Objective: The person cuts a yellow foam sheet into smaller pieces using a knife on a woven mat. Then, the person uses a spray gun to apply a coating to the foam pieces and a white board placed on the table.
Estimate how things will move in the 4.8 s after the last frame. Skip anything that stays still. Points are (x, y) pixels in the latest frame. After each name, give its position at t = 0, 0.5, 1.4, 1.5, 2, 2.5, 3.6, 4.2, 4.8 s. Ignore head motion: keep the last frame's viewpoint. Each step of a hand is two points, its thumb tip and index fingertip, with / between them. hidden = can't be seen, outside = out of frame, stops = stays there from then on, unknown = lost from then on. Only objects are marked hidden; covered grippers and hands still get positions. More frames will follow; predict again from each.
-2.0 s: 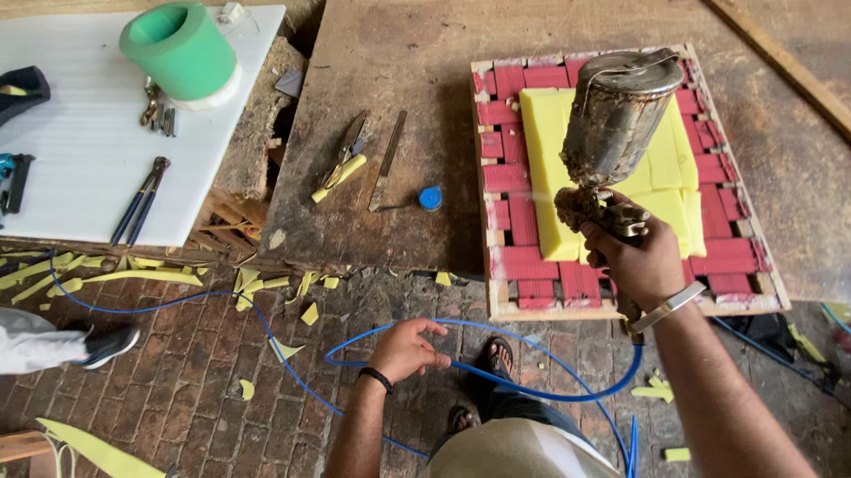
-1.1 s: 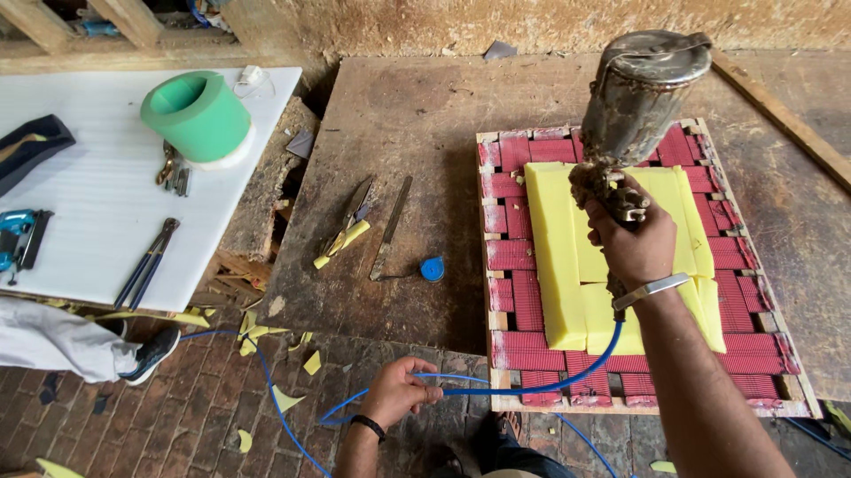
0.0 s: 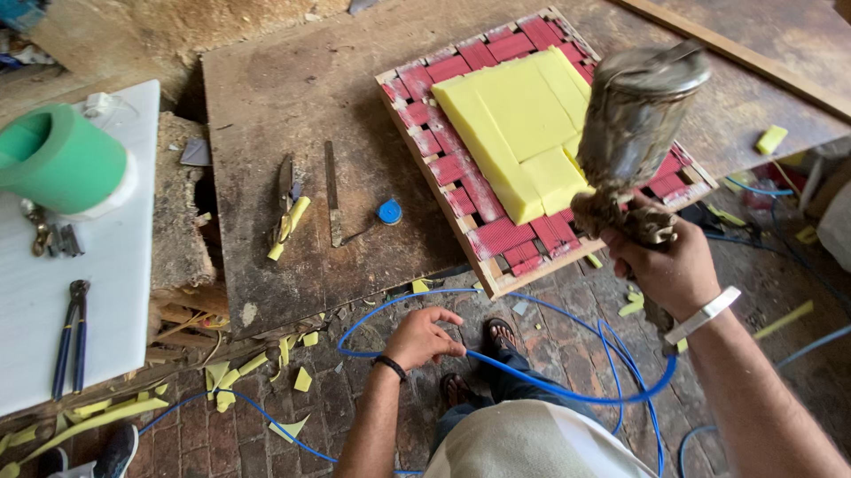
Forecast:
metal spray gun: (628, 166) (654, 190) (787, 186) (789, 180) (829, 157) (836, 61) outside (596, 84) (608, 144)
blue air hose: (519, 376) (527, 387) (630, 360) (640, 358) (673, 339) (649, 303) (558, 278) (547, 319) (553, 339)
left hand: (463, 351)/(459, 326) (479, 363)/(474, 336) (580, 335)/(569, 308) (587, 332)/(577, 306) (622, 316)/(608, 293) (599, 299)/(583, 281) (511, 300)/(502, 302) (491, 317)/(475, 309) (501, 323)/(485, 308)
right hand: (607, 235)/(608, 215) (635, 265)/(654, 223) (753, 251)/(772, 213) (762, 249)/(773, 210) (802, 225)/(815, 186) (793, 127)/(797, 99) (663, 46)/(663, 30) (603, 148)/(591, 125) (615, 210)/(605, 185)

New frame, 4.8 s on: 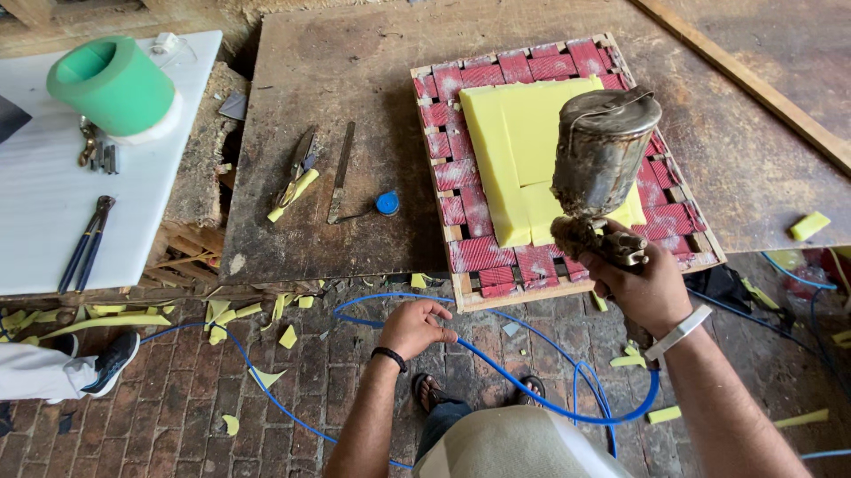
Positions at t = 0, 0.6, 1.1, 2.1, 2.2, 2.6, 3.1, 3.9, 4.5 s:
metal spray gun: (597, 190) (673, 246) (839, 219) (735, 44) (703, 40) (625, 110) (686, 225) (734, 120) (766, 161)
blue air hose: (503, 372) (525, 391) (560, 376) (547, 317) (539, 317) (524, 339) (527, 376) (529, 347) (551, 348)
left hand: (456, 340)/(446, 322) (486, 351)/(478, 328) (511, 338)/(500, 318) (496, 317)/(481, 307) (489, 317)/(474, 308) (469, 326)/(455, 314) (483, 340)/(474, 318) (476, 325)/(463, 310) (503, 328)/(489, 310)
right hand: (586, 259)/(587, 231) (647, 312)/(659, 279) (764, 281)/(781, 253) (690, 119)/(693, 108) (669, 117)/(672, 95) (611, 176)/(611, 152) (654, 290)/(666, 263) (680, 193)/(690, 166) (713, 231)/(725, 207)

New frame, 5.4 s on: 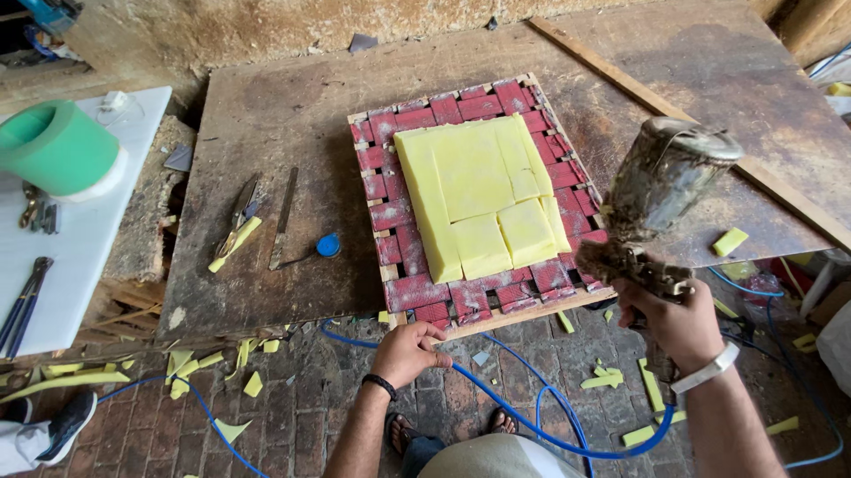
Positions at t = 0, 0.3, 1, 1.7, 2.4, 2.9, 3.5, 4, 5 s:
metal spray gun: (652, 219) (603, 193) (532, 173) (615, 264) (674, 142) (636, 123) (433, 164) (315, 201) (179, 204)
blue air hose: (499, 400) (481, 396) (441, 386) (468, 414) (496, 359) (492, 354) (360, 387) (252, 394) (342, 371)
left hand: (451, 360)/(441, 340) (431, 369)/(419, 349) (390, 368)/(381, 350) (428, 366)/(423, 339) (444, 346)/(433, 331) (436, 347)/(423, 334) (318, 354)/(316, 333) (264, 335)/(283, 306) (173, 268)/(177, 271)
right hand: (620, 285)/(621, 275) (575, 265)/(578, 254) (504, 242)/(524, 205) (580, 320)/(585, 297) (635, 203)/(638, 196) (610, 190)/(613, 171) (406, 222)/(414, 195) (254, 252)/(289, 224) (248, 319)/(256, 305)

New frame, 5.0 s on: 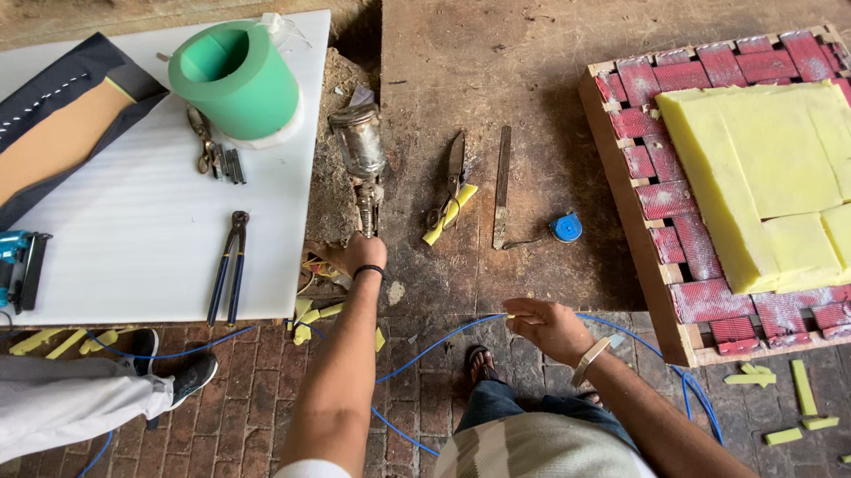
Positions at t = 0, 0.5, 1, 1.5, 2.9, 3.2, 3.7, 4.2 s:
red webbed seat frame with yellow foam: (765, 190) (765, 190) (765, 190) (765, 190) (747, 181) (753, 174) (755, 176) (748, 198)
left hand: (370, 240)/(369, 241) (374, 234)/(371, 239) (450, 238)/(451, 233) (615, 340)/(619, 341) (554, 350)/(562, 353) (546, 297)/(574, 306) (557, 303)/(579, 306) (561, 333)/(578, 337)
right hand: (514, 326)/(510, 306) (541, 315)/(541, 305) (626, 368)/(618, 363) (766, 373)/(746, 360) (748, 331)/(715, 324) (813, 329)/(755, 317) (819, 324)/(755, 313) (807, 338)/(752, 328)

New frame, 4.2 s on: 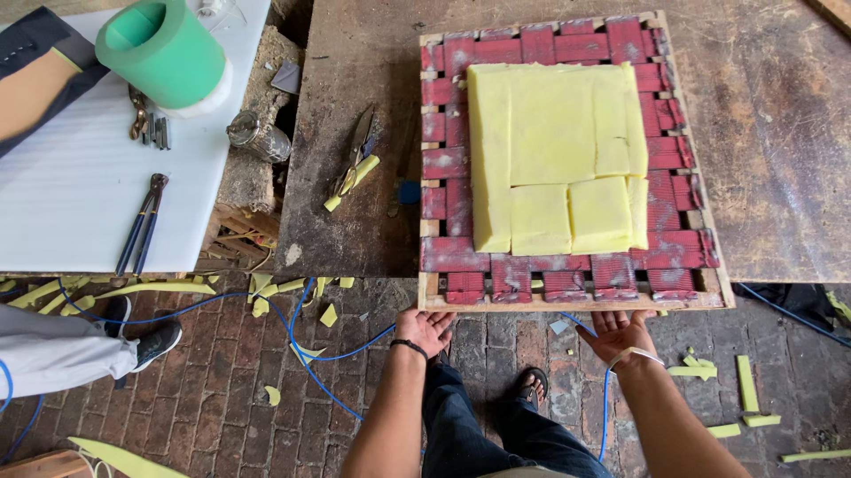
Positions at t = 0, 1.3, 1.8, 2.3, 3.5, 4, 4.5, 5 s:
red webbed seat frame with yellow foam: (558, 162) (605, 316) stops
long wooden plank: (835, 13) (835, 13) (835, 13) (835, 13) (835, 13) (835, 13) (835, 13) outside
left hand: (422, 298)/(439, 303) outside outside outside outside outside (811, 370)/(757, 352) (774, 354)/(718, 357)
right hand: (648, 306)/(611, 299) outside outside outside unknown

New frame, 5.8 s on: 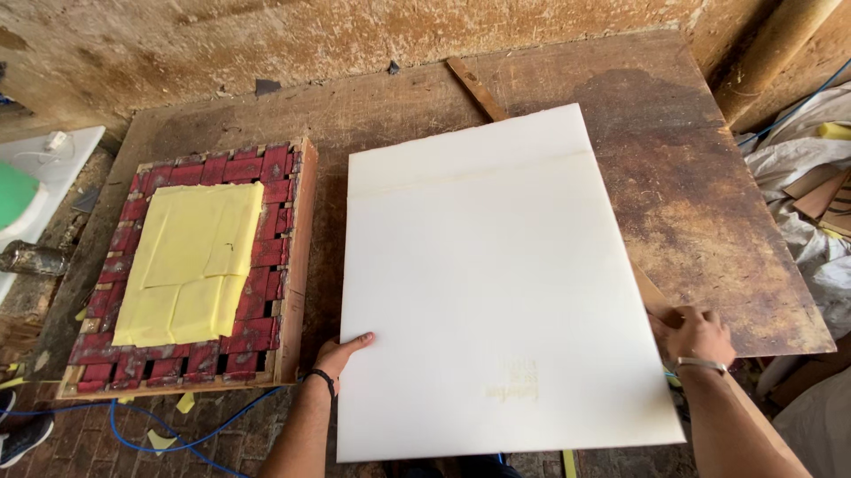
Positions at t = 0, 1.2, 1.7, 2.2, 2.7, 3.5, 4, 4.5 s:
large white foam slab: (492, 285) (301, 261) (628, 214) (599, 234) (561, 245) (474, 260) (465, 251) (430, 259)
long wooden plank: (645, 285) (644, 237) outside stops
left hand: (372, 335)/(368, 341) (202, 230)/(193, 220) (557, 370)/(553, 262) (505, 331)/(521, 283) (455, 301)/(490, 282) (425, 360)/(447, 354) (426, 416)/(434, 373) (319, 417)/(322, 401)
right hand: (662, 329)/(680, 310) (667, 371)/(713, 373) (680, 305)/(627, 268) (638, 267)/(600, 255) (531, 314)/(526, 311) (630, 362)/(671, 331) (467, 344)/(472, 312) (427, 342)/(450, 303)

